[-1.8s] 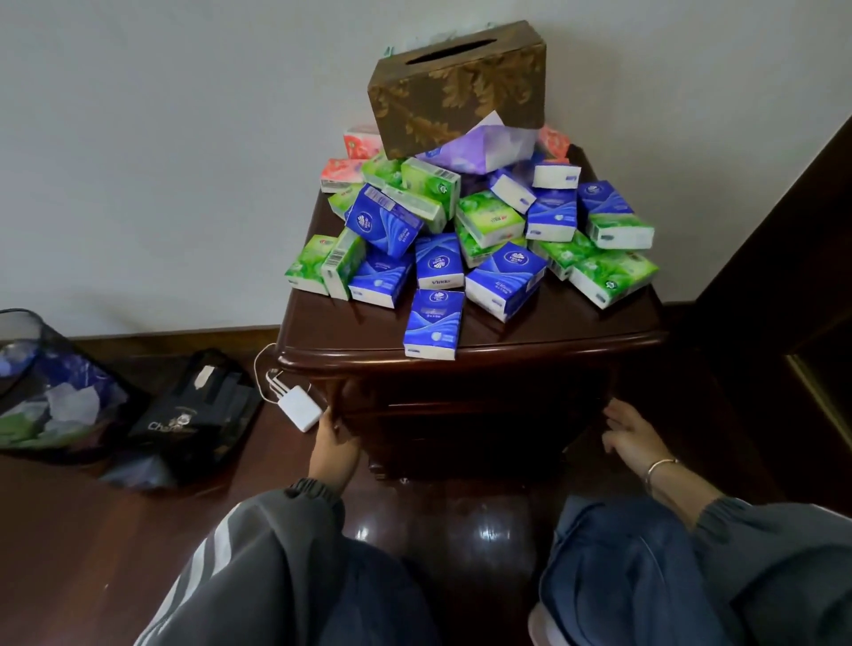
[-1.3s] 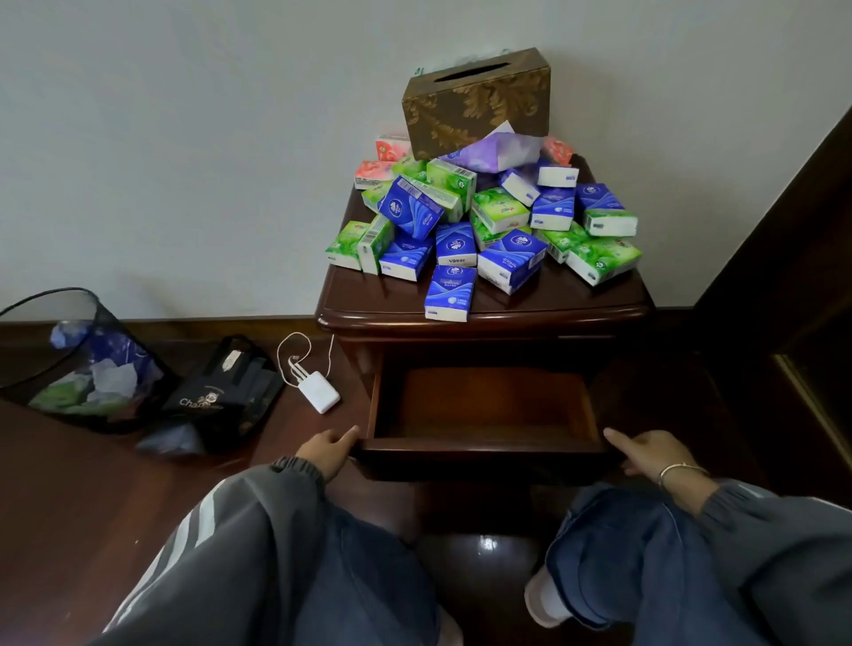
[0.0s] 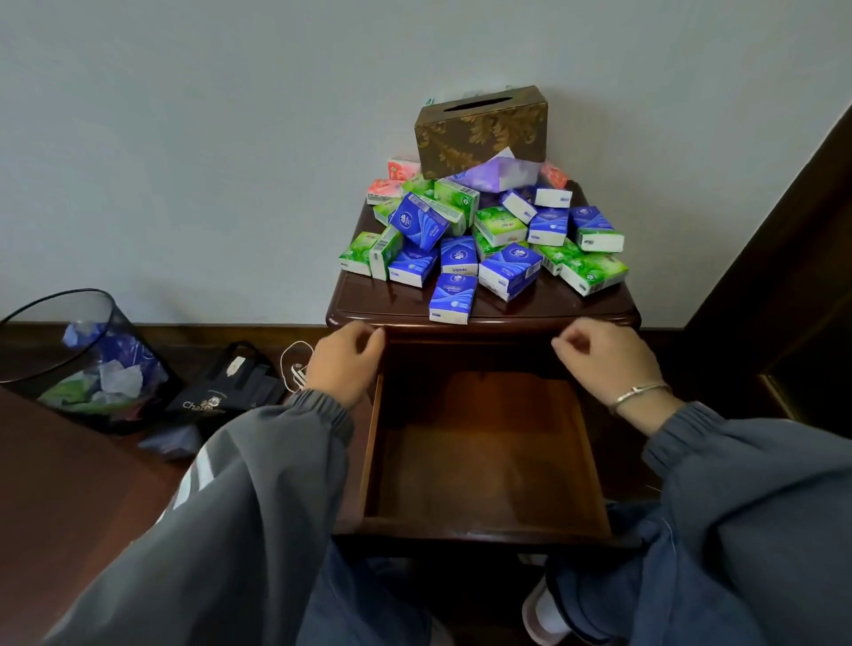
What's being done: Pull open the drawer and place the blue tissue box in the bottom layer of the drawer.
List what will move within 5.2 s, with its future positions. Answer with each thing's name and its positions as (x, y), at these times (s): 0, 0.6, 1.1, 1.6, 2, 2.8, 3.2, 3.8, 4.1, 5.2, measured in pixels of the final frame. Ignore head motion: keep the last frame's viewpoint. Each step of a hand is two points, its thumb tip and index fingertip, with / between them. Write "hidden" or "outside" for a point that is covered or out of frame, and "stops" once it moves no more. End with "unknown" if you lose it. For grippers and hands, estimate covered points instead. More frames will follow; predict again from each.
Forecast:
blue tissue pack: (453, 298) (456, 299) (425, 202) (433, 218) (360, 176) (296, 421) (290, 418) (300, 412) (343, 414) (434, 450)
blue tissue pack: (418, 221) (418, 221) (418, 221) (424, 224) (388, 203) (325, 430) (319, 427) (327, 424) (363, 431) (445, 473)
stack of blue tissue packs: (510, 270) (507, 274) (515, 281) (518, 280) (521, 286) (425, 470) (416, 485) (390, 497) stops
left hand: (379, 328)/(378, 342) (461, 299)/(428, 294) (423, 217)/(413, 214) (429, 232)/(418, 219) (375, 200)/(366, 189) (313, 427)/(311, 433) (306, 423)/(305, 429) (315, 419)/(313, 426) (352, 428)/(350, 424) (427, 469)/(425, 453)
right hand: (554, 339)/(562, 346) (483, 291)/(503, 266) (500, 301)/(516, 274) (501, 303)/(519, 273) (504, 308)/(529, 274) (410, 494)/(417, 447) (413, 521)/(409, 458) (394, 500)/(399, 489) (402, 425)/(401, 423) (437, 459)/(445, 458)

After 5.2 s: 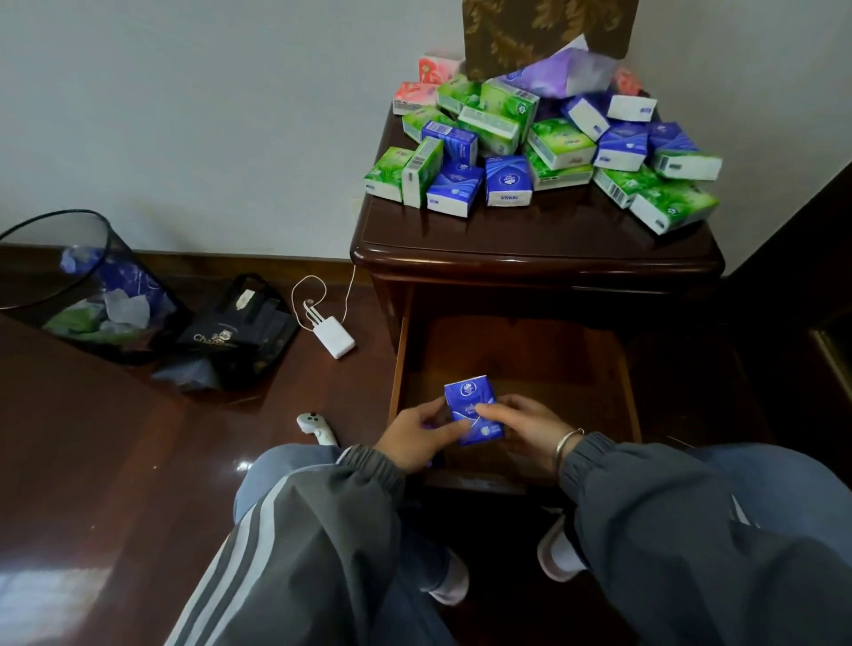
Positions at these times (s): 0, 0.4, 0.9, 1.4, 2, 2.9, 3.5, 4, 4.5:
blue tissue pack: (470, 401) (460, 443) (454, 449) stops
blue tissue pack: (479, 425) (464, 455) hidden hidden hidden hidden hidden hidden hidden
green tissue pack: (389, 173) (389, 173) (389, 173) (389, 173) (389, 173) (386, 182) (373, 187) (368, 195) (367, 196)
green tissue pack: (422, 172) (422, 172) (422, 172) (422, 172) (422, 172) (417, 183) (410, 195) (404, 201) (403, 202)
left hand: (462, 421)/(458, 403) (391, 404)/(403, 415) (389, 401)/(399, 408) (389, 401)/(400, 409) (375, 220)/(348, 203) (417, 170)/(377, 182) (403, 187)/(381, 155) (395, 195)/(372, 168) (397, 194)/(372, 168)
right hand: (472, 410)/(480, 409) (456, 442)/(469, 445) (452, 427)/(470, 430) (443, 398)/(447, 404) (588, 251)/(601, 225) (592, 250)/(601, 229) (591, 252)/(600, 231) (654, 199)/(705, 141) (646, 232)/(693, 181)

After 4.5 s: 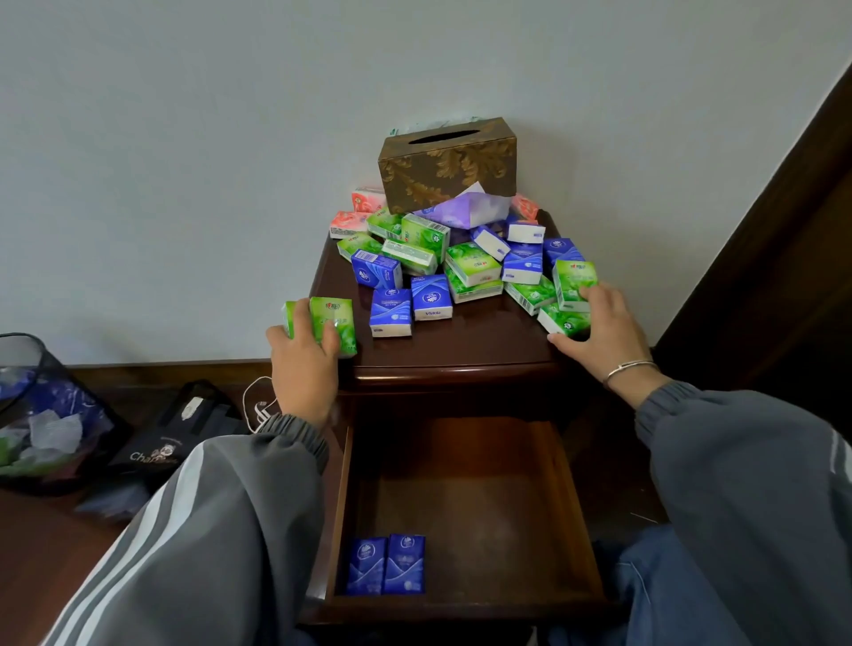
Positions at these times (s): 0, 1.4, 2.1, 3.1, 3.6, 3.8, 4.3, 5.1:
green tissue pack: (301, 321) (286, 498) (295, 503) (308, 515) (314, 488) (338, 493) (395, 482) (367, 505)
green tissue pack: (333, 326) (279, 484) (290, 487) (306, 488) (346, 487) (369, 498) (448, 487) (405, 509)
green tissue pack: (575, 282) (361, 481) (345, 501) (345, 501) (345, 501) hidden hidden hidden
green tissue pack: (564, 320) (374, 513) (419, 499) (407, 517) (410, 514) (410, 514) (410, 514) hidden
left hand: (326, 321)/(304, 298) (263, 487)/(258, 483) (274, 485)/(277, 484) (285, 488)/(292, 483) (332, 484)/(316, 457) (349, 489)/(345, 474) (382, 481)/(381, 458) (349, 486)/(347, 475)
right hand: (553, 336)/(582, 292) (356, 527)/(377, 469) (416, 533)/(411, 475) (378, 474)/(390, 483) (365, 459)/(363, 471) (372, 489)/(373, 486) (451, 481)/(460, 477) (391, 500)/(419, 475)

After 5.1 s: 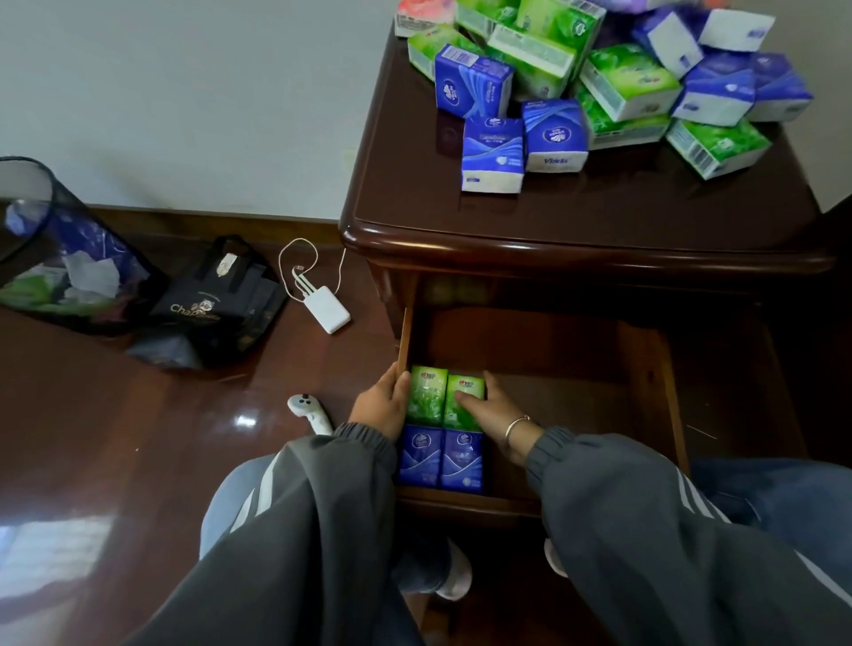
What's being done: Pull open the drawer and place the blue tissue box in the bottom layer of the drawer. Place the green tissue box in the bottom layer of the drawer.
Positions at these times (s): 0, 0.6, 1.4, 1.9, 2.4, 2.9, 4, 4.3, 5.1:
blue tissue pack: (473, 84) (473, 84) (473, 84) (476, 88) (409, 53) (477, 124) (423, 129) (412, 125) (412, 125)
blue tissue pack: (493, 155) (493, 155) (493, 155) (493, 155) (493, 155) (493, 155) (403, 104) (391, 100) (389, 103)
green tissue pack: (630, 81) (630, 81) (630, 81) (630, 81) (630, 81) (630, 81) (630, 81) (630, 81) (634, 112)
green tissue pack: (623, 128) (623, 128) (623, 128) (623, 128) (623, 128) (623, 128) (623, 128) (623, 128) (624, 165)
left hand: (406, 372)/(401, 359) (405, 371)/(402, 356) (338, 201)/(338, 184) (439, 110)/(456, 37) (407, 63)/(412, 84) (506, 136)/(452, 154) (461, 160)/(417, 128) (456, 154)/(422, 128) (454, 151)/(413, 124)
right hand: (451, 392)/(481, 367) (442, 344)/(437, 375) (754, 202)/(746, 174) (708, 217)/(717, 182) (715, 220)/(719, 188) (717, 221)/(717, 192) (737, 199)/(746, 171) (726, 83)/(786, 49) (623, 191)/(611, 135)

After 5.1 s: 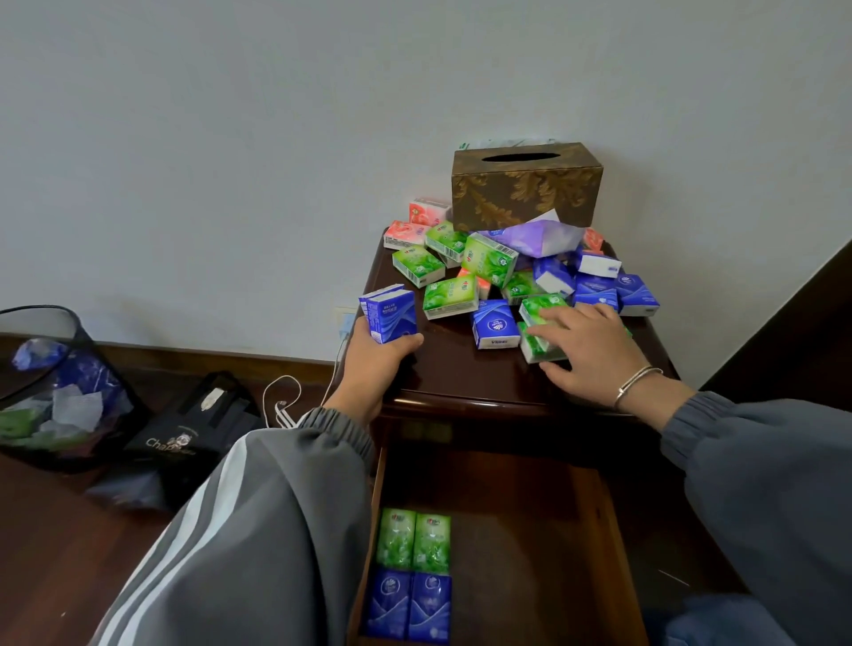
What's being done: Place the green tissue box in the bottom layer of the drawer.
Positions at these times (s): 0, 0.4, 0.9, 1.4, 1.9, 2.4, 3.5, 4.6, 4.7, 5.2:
blue tissue pack: (393, 316) (393, 316) (394, 317) (401, 486) (479, 573) (507, 605) (527, 613) (517, 618) stops
blue tissue pack: (378, 302) (379, 303) (380, 303) (402, 507) (486, 613) (478, 627) (460, 589) (488, 623) (486, 622) (477, 617)
green tissue pack: (543, 312) (542, 329) (550, 355) (605, 438) (617, 510) (618, 497) (603, 492) (599, 490) (600, 490) (575, 505)
green tissue pack: (541, 345) (537, 360) (530, 368) (572, 433) (588, 509) (588, 498) (575, 495) (569, 493) (571, 492) (549, 509)
left hand: (422, 334)/(394, 313) (424, 333)/(395, 311) (424, 333)/(393, 311) (439, 528)/(428, 498) (504, 604)/(461, 579) (479, 594)/(470, 563) (516, 601)/(510, 565) (488, 584)/(497, 560) (509, 586)/(529, 559) (498, 576)/(506, 556)
right hand: (541, 364)/(529, 326) (540, 374)/(523, 307) (536, 390)/(532, 336) (574, 467)/(590, 416) (582, 528)/(602, 487) (582, 512)/(605, 476) (572, 507)/(593, 470) (568, 505)/(588, 470) (567, 504)/(588, 469) (549, 526)/(564, 486)

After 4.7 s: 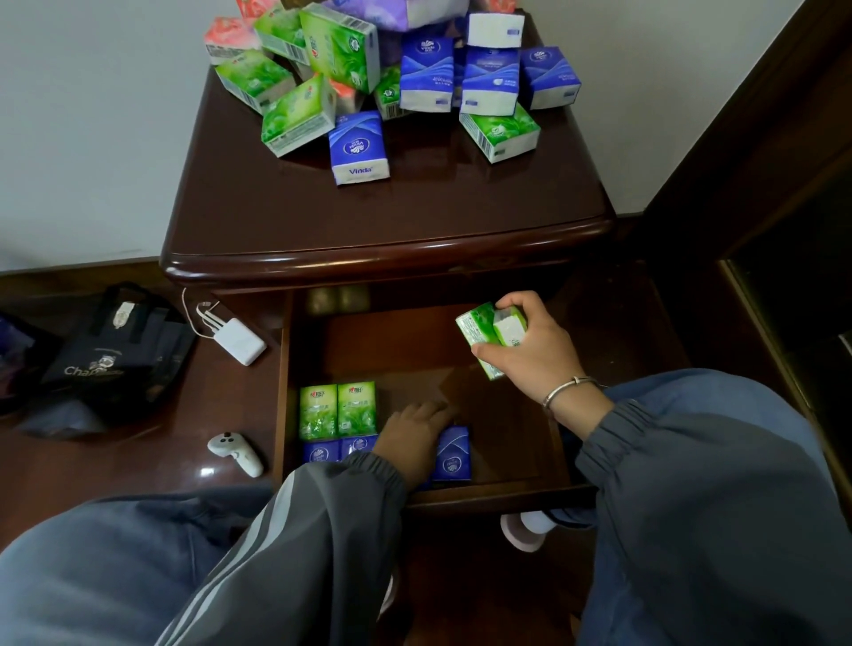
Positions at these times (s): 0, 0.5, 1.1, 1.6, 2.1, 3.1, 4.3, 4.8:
green tissue pack: (510, 326) (487, 347) (403, 398) (448, 366) (471, 383) (431, 392) (429, 407) (429, 410)
green tissue pack: (481, 334) (463, 356) (396, 401) (411, 413) (420, 412) (405, 405) (393, 413) (393, 413)
left hand: (436, 432)/(456, 404) (421, 426)/(431, 406) (311, 415)/(285, 392) (311, 410)/(285, 388) (399, 408)/(406, 382) (392, 387)/(405, 365) (305, 427)/(288, 419) (199, 304)/(205, 295)
right hand: (473, 348)/(495, 307) (459, 372)/(474, 330) (409, 417)/(387, 376) (433, 388)/(446, 342) (460, 419)/(467, 352) (436, 403)/(430, 365) (430, 403)/(438, 414) (497, 251)/(491, 250)

